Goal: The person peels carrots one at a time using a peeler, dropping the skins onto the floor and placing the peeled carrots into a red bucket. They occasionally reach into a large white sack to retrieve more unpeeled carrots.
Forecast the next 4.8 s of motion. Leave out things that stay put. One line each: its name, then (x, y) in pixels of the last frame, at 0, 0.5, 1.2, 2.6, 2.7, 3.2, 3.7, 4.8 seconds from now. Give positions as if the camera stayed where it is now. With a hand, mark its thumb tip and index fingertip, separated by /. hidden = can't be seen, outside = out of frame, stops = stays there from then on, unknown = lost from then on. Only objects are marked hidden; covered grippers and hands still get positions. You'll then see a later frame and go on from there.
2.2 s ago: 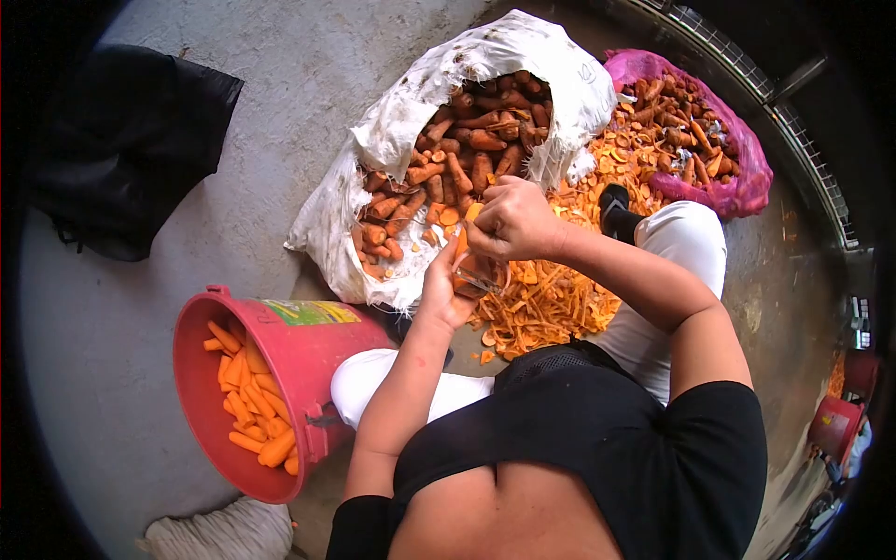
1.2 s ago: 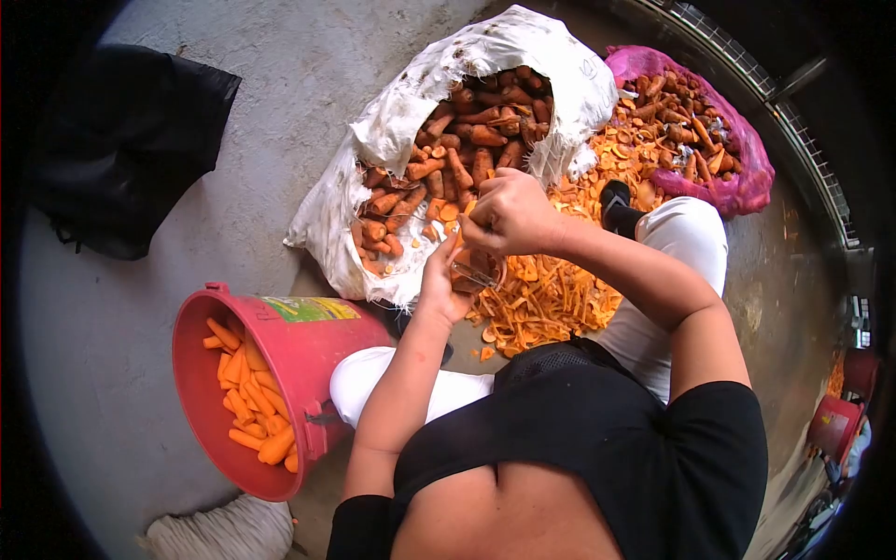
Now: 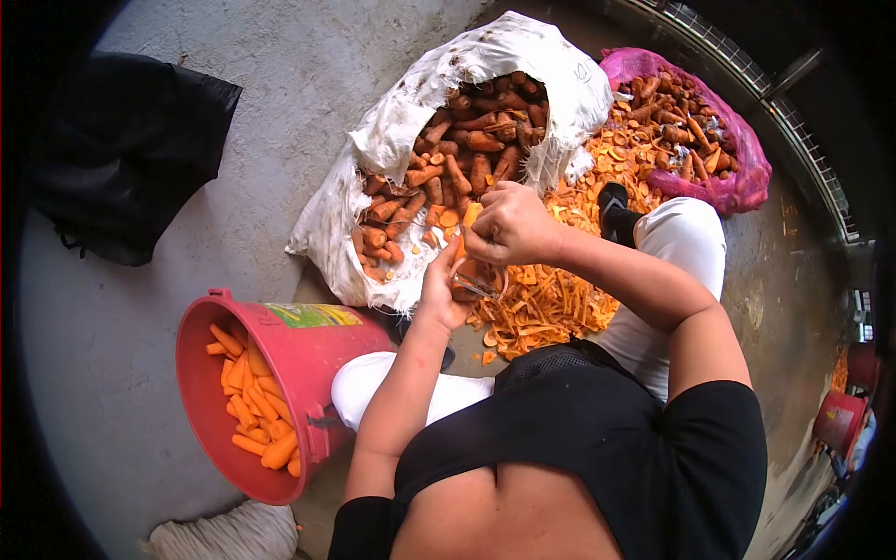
large thick carrot: (466, 252) (476, 257) (462, 246) (479, 260) (472, 256) (466, 263) (459, 251) (431, 236)
metal peeler: (480, 280) (511, 164) (477, 272) (516, 164) (512, 169) (482, 276) (519, 192) (561, 230)
left hand: (451, 237)/(480, 238) (461, 239)/(490, 245) (447, 233)/(474, 231) (461, 243)/(492, 251) (454, 237)/(488, 246) (452, 244)/(479, 248) (443, 231)/(472, 234) (409, 218)/(421, 217)
right hand: (473, 236)/(499, 241) (523, 136)/(539, 153) (468, 229)/(487, 233) (528, 132)/(543, 151) (525, 139)/(539, 159) (469, 228)/(491, 235) (517, 171)/(545, 184) (562, 242)/(566, 237)

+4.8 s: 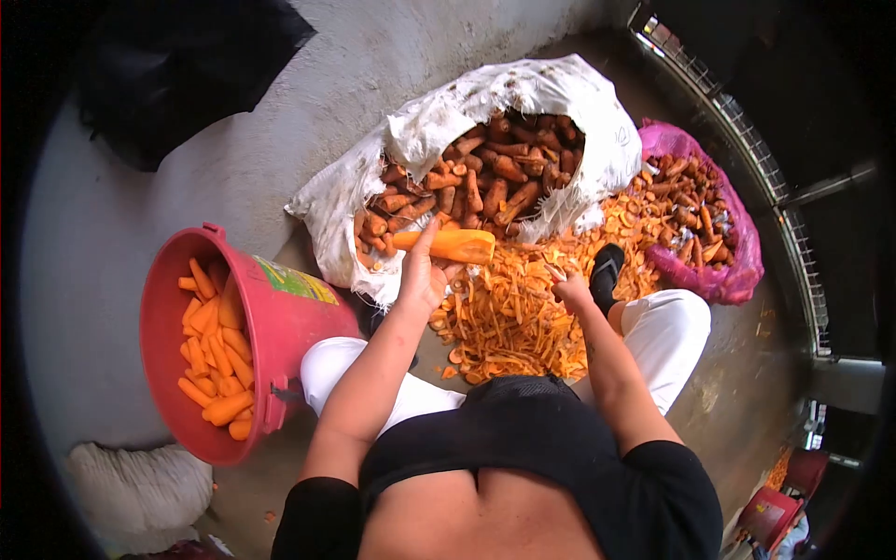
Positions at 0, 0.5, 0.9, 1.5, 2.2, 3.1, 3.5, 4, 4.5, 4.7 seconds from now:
large thick carrot: (448, 245) (459, 273) (455, 300) (422, 274) (421, 274) (421, 281) (424, 278) (429, 283) (433, 296) (437, 302)
metal peeler: (557, 274) (512, 262) (493, 271) (501, 304) (494, 302) (488, 295) (486, 290) (485, 292) (485, 309) (493, 317)
red-handled knife: (557, 284) (488, 325) (385, 339) (416, 345) (417, 341) (424, 325) (435, 315) (431, 320) (427, 347) (436, 357)
left hand: (435, 221)/(443, 223) (448, 265)/(456, 238) (475, 329)/(471, 285) (427, 289)/(407, 272) (403, 277)/(405, 268) (411, 288)/(407, 275) (418, 290)/(413, 271) (428, 301)/(420, 277) (443, 321)/(439, 300) (448, 330)/(448, 310)
right hand: (555, 286)/(559, 283) (513, 243)/(495, 252) (476, 279)/(475, 244) (485, 304)/(482, 291) (478, 305)/(481, 281) (476, 302)/(483, 305) (479, 302)/(482, 302) (474, 303)/(482, 298) (476, 318)/(487, 314) (482, 326)/(487, 315)

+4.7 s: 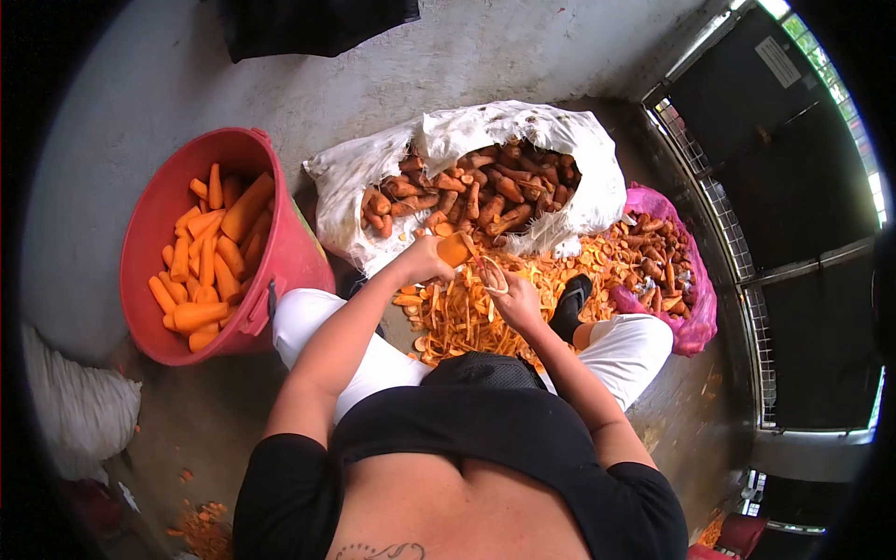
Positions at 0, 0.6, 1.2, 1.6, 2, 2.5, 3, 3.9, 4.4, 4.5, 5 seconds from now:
metal peeler: (493, 274) (552, 265) (530, 268) (517, 262) (517, 264) (492, 280) (474, 283) (526, 262) (539, 252) stops
red-handled knife: (473, 251) (546, 255) (514, 263) (505, 253) (505, 249) (482, 266) (465, 264) (523, 254) (535, 263) stops
left hand: (452, 276)/(454, 263) (456, 289)/(465, 269) (459, 246)/(470, 220) (452, 244)/(469, 221) (450, 254)/(458, 226) (449, 272)/(436, 256) (446, 274)/(432, 254) (455, 276)/(443, 253) (465, 258)/(476, 224) (460, 256)/(479, 221) (448, 201)/(467, 206)
right hand: (484, 277)/(486, 275) (547, 262)/(539, 257) (516, 266)/(508, 264) (487, 269)/(495, 251) (486, 267)/(492, 251) (486, 276)/(495, 271) (480, 275)/(496, 283) (532, 258)/(540, 277) (534, 246)/(525, 258) stops

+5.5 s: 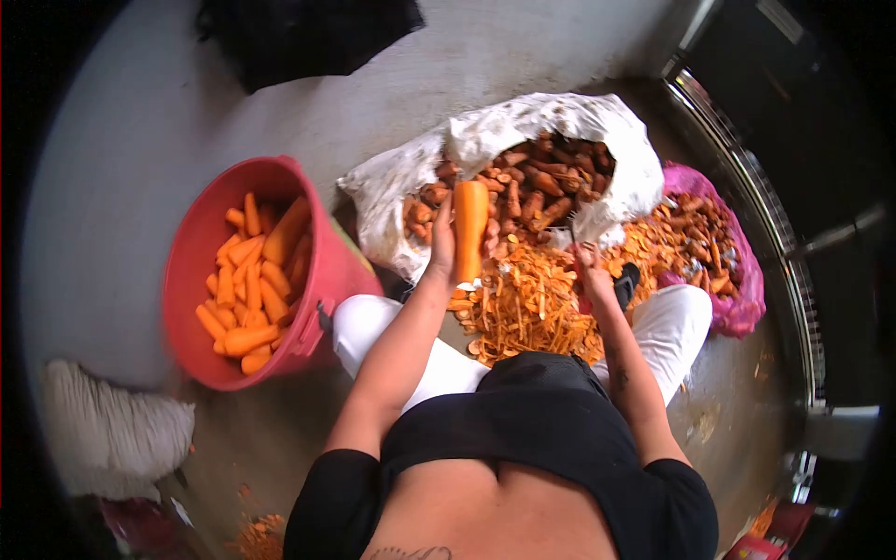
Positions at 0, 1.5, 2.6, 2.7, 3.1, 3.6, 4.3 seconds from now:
large thick carrot: (469, 230) (238, 261) stops
metal peeler: (584, 255) (571, 270) (543, 234) (544, 233) (545, 224) (538, 193) (504, 158)
red-handled knife: (575, 255) (563, 265) (537, 229) (537, 228) (539, 221) (536, 196) (495, 175)
left hand: (449, 190)/(491, 210) (478, 214)/(467, 203) (476, 213)/(468, 202) (480, 215)/(471, 205) (488, 218)/(480, 208) stops
right hand: (581, 246)/(577, 249) (561, 276)/(560, 282) (538, 241)/(546, 246) (539, 238)/(549, 243) (540, 227)/(550, 234) (532, 196)/(542, 196) (493, 155)/(497, 157)

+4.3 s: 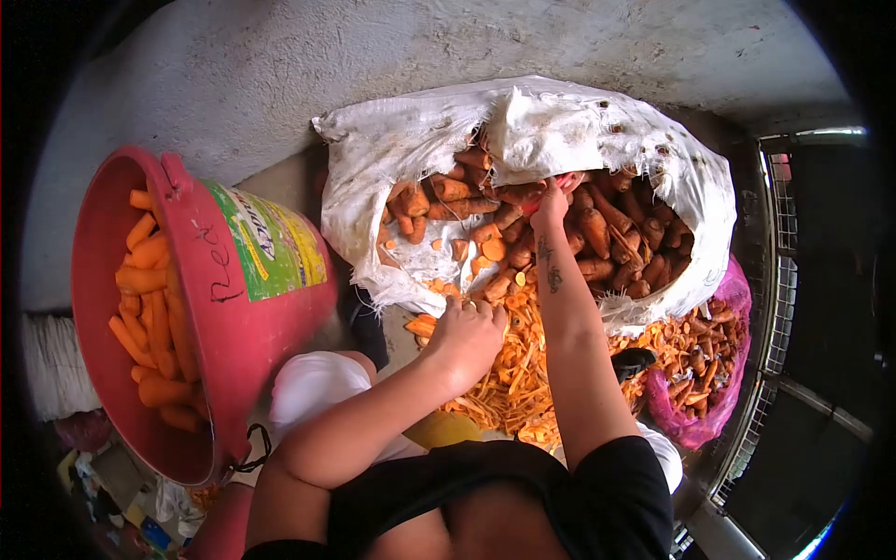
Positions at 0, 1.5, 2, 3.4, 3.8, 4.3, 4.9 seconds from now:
metal peeler: (563, 182) (605, 197) (639, 409) (534, 468) (537, 475) (549, 425) (564, 398)
red-handled knife: (539, 199) (574, 230) (604, 420) (516, 465) (517, 472) (536, 428) (539, 419)
plump tapered carrot: (521, 195) (565, 163) (510, 337) (474, 423) (482, 426) (503, 490) (475, 397)
left hand: (493, 344)/(493, 310) (499, 291)/(475, 247) (535, 391)/(521, 316) (464, 428)/(461, 418) (456, 424)/(462, 415) (497, 498)/(496, 480) (464, 380)/(490, 375)
right hand: (551, 172)/(553, 173) (595, 189)/(571, 185) (625, 396)/(612, 370) (514, 473)/(513, 439) (518, 471)/(511, 446) (526, 433)/(533, 413) (556, 397)/(564, 382)

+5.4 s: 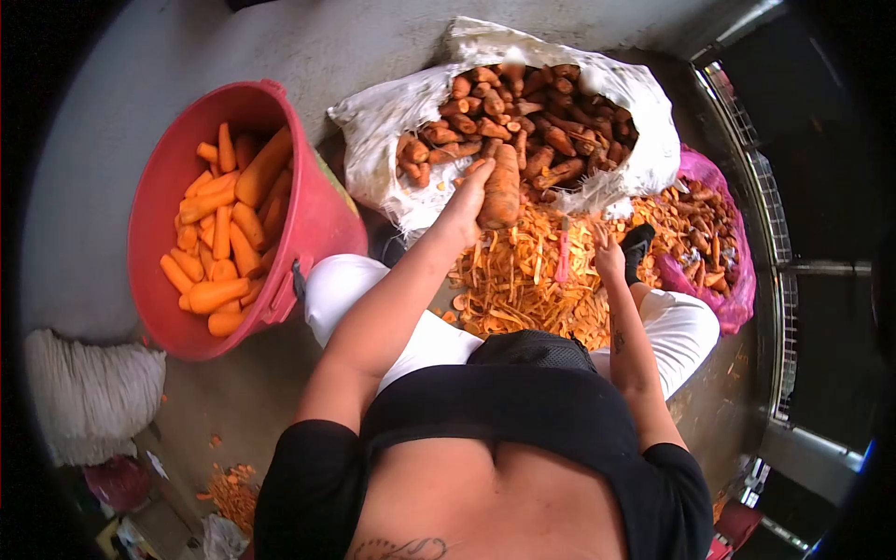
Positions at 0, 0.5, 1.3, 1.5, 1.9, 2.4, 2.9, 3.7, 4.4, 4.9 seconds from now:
metal peeler: (601, 234) (626, 220) (600, 225) (575, 221) (533, 262) (523, 267) (524, 262) (569, 203) (529, 256) (586, 208)
plump tapered carrot: (500, 188) (492, 239) (500, 238) (508, 242) (509, 244) (509, 242) (514, 244) (519, 234) (518, 240) (522, 247)
left hand: (487, 158)/(510, 174) (460, 208)/(530, 240) (496, 209)/(515, 217) (504, 212)/(525, 220) (507, 219)/(526, 226) (514, 221)/(525, 234) (520, 222)/(530, 239) (517, 209)/(537, 226) (519, 214)/(538, 229) (520, 220)/(537, 242)
right hand: (592, 241)/(603, 241) (638, 221)/(626, 206) (598, 215)/(580, 245) (559, 219)/(561, 234) (547, 228)/(563, 251) (540, 230)/(554, 246) (545, 215)/(556, 235) (594, 202)/(590, 212) (555, 218)/(562, 229) (608, 203)/(617, 218)

